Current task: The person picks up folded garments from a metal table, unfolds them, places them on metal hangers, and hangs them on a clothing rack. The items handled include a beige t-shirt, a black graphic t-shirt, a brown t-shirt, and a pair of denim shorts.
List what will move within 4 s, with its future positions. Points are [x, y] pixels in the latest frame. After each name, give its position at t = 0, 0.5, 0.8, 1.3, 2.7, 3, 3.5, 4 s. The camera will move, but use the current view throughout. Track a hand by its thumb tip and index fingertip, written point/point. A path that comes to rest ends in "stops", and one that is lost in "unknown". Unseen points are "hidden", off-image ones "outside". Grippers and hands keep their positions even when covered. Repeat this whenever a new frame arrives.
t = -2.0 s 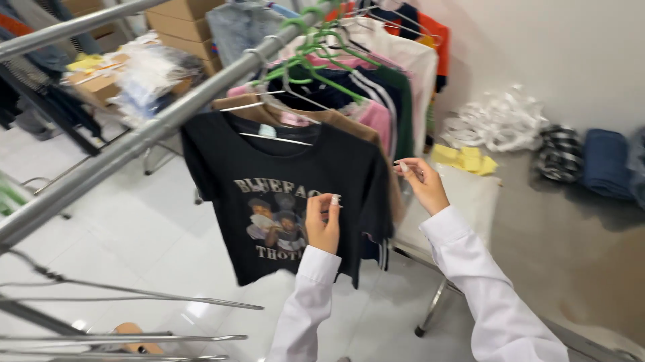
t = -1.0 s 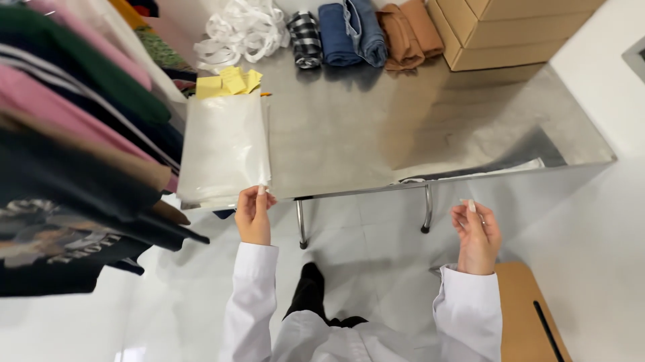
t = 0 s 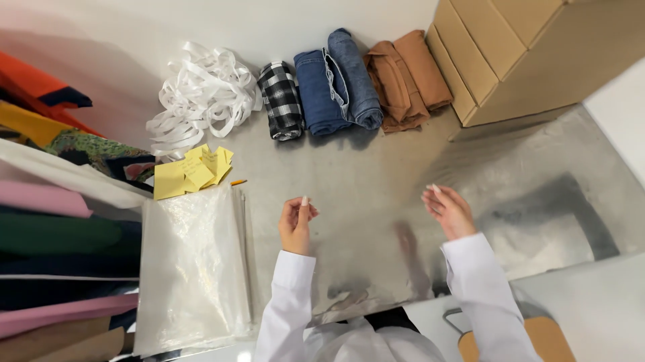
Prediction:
brown t-shirt: [395, 87] [395, 87] [387, 77] [393, 90] [393, 196] [325, 254] outside outside
left hand: [304, 201]/[308, 202] [327, 174]/[321, 186] [334, 178]/[330, 190] [341, 173]/[339, 183] [361, 223]/[357, 222] [370, 272]/[327, 243] [319, 322]/[325, 306] outside
right hand: [435, 188]/[432, 186] [400, 117]/[404, 124] [392, 98]/[407, 113] [408, 125]/[411, 127] [390, 215]/[418, 192] [349, 298]/[371, 247] [368, 351]/[387, 305] outside

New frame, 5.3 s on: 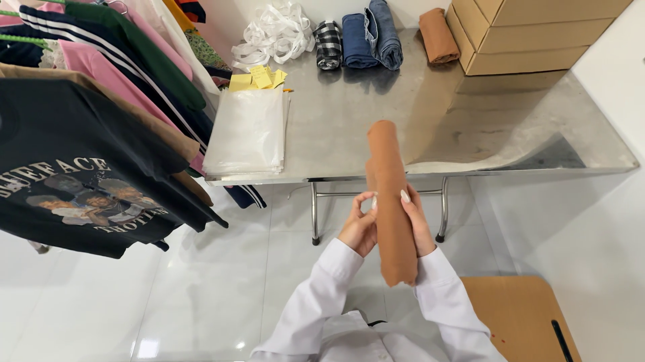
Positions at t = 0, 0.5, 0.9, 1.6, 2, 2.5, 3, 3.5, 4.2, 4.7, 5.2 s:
brown t-shirt: [390, 201] [382, 214] [407, 201] [392, 204] [387, 221] [372, 229] [378, 221] [379, 233] [336, 219] [274, 258] [202, 352]
left hand: [374, 206]/[372, 198] [379, 190]/[375, 195] [397, 207]/[406, 212] [395, 190]/[374, 178] [402, 199]/[393, 208] [378, 199]/[374, 199] [354, 198]/[348, 196] [388, 212]/[371, 214] [278, 198]/[285, 194] [188, 255]/[190, 266] [88, 355]/[93, 356]
right hand: [400, 196]/[398, 182] [385, 196]/[390, 187] [427, 188]/[408, 184] [421, 187]/[386, 184] [406, 196]/[390, 190] [374, 224]/[381, 200] [395, 202]/[393, 195] [370, 232]/[373, 217] [395, 183]/[397, 195] [342, 206]/[337, 214] [278, 245]/[274, 248]

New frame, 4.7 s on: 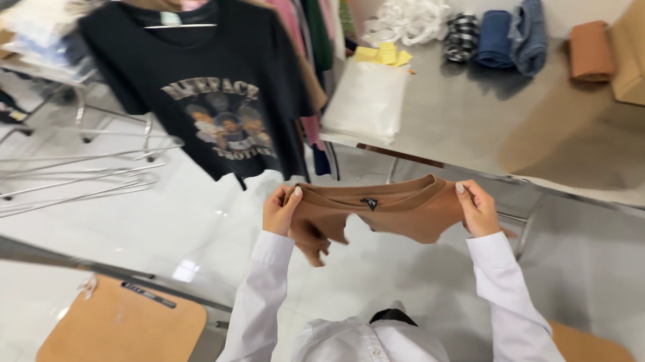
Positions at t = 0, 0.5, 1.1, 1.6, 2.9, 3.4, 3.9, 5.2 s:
brown t-shirt: [375, 213] [293, 269] [244, 268] [220, 221] [303, 266] [362, 289] [403, 284] [411, 262]
metal wire hanger: hidden [22, 145] [22, 145] [22, 150] [231, 154] [429, 201] [443, 201] [471, 244]
left hand: [299, 187]/[296, 197] [213, 235]/[214, 239] [177, 221]/[181, 224] [186, 204]/[189, 207] [284, 210]/[287, 198] [366, 230]/[359, 231] [393, 237]/[380, 246] [358, 227]/[355, 214]
right hand: [459, 185]/[449, 191] [381, 203]/[375, 205] [284, 181]/[279, 172] [179, 141]/[175, 135] [364, 217]/[359, 233] [417, 225]/[399, 229] [474, 213]/[444, 227] [492, 207]/[483, 230]

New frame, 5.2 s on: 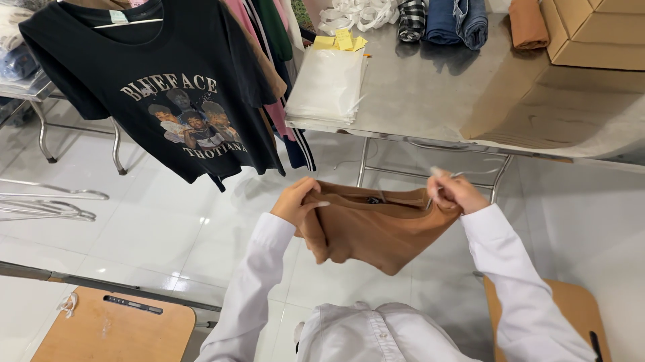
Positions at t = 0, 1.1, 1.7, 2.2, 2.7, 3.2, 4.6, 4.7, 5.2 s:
brown t-shirt: [373, 229] [390, 237] [399, 227] [402, 206] [369, 203] [362, 197] [367, 214] [368, 213] [380, 214]
metal wire hanger: [413, 199] [438, 183] [408, 173] [411, 162] [362, 153] [363, 146] [383, 158] [386, 160] [390, 170]
left hand: [322, 204]/[318, 192] [322, 192]/[310, 182] [344, 188]/[340, 168] [347, 179]/[335, 179] [298, 172]/[286, 178] [291, 170]/[281, 179] [325, 174]/[315, 181] [328, 175]/[317, 182] [335, 187]/[326, 190]
right hand: [439, 169]/[434, 192] [434, 183]/[453, 198] [401, 174]/[421, 185] [408, 162]/[413, 175] [489, 170]/[476, 165] [481, 150]/[477, 146] [441, 173]/[439, 160] [438, 168]/[439, 163] [448, 170]/[451, 166]

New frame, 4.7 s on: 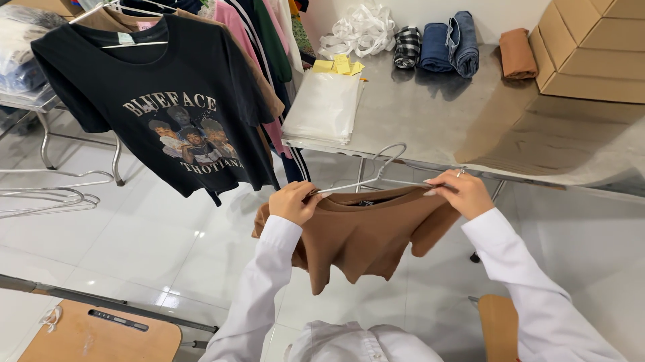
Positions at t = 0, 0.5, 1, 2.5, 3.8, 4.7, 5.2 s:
brown t-shirt: [358, 233] [370, 235] [361, 250] [164, 117] [303, 81] stops
metal wire hanger: [377, 181] [380, 191] [374, 197] [96, 30] [96, 30] hidden hidden
left hand: [321, 193]/[310, 200] [328, 205]/[319, 208] [322, 202]/[311, 204] [142, 103]/[139, 99] [288, 94]/[289, 92] [413, 86]/[413, 84] [434, 77]/[434, 76]
right hand: [430, 190]/[430, 185] [439, 193]/[441, 189] [441, 210]/[438, 194] [190, 62]/[195, 65] [359, 110]/[357, 107] [484, 123]/[476, 124] [454, 84]/[488, 75]

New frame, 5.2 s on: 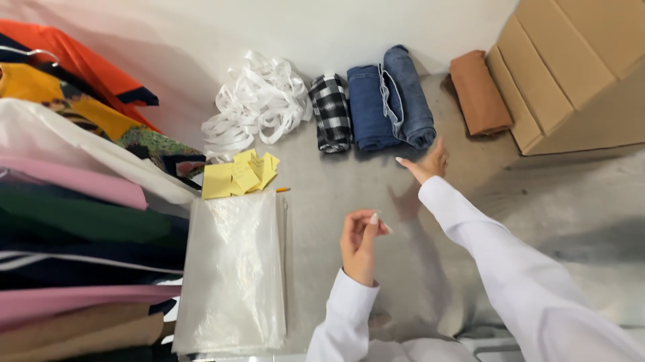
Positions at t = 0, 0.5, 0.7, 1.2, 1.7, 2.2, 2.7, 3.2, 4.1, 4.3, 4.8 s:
faded blue denim jeans: [408, 97] [407, 93] [413, 96] [429, 152] [428, 261] [395, 299] [378, 286] [404, 270] [439, 265] [447, 263] [409, 264]
left hand: [374, 218]/[374, 214] [348, 197]/[348, 195] [353, 193]/[353, 190] [370, 214]/[370, 212] [390, 291]/[389, 290] [422, 325]/[380, 295] [353, 303]/[342, 288] [341, 285]/[328, 277] [363, 275]/[325, 266] [368, 273]/[336, 266] [328, 265]/[312, 263]
right hand: [400, 160]/[443, 136] [401, 126]/[433, 101] [411, 124]/[439, 104] [431, 169]/[456, 165] [438, 288]/[465, 273] outside/[416, 303] outside/[382, 315] [455, 305]/[468, 266] [524, 276]/[545, 259] [528, 275]/[553, 255] [487, 271]/[472, 263]

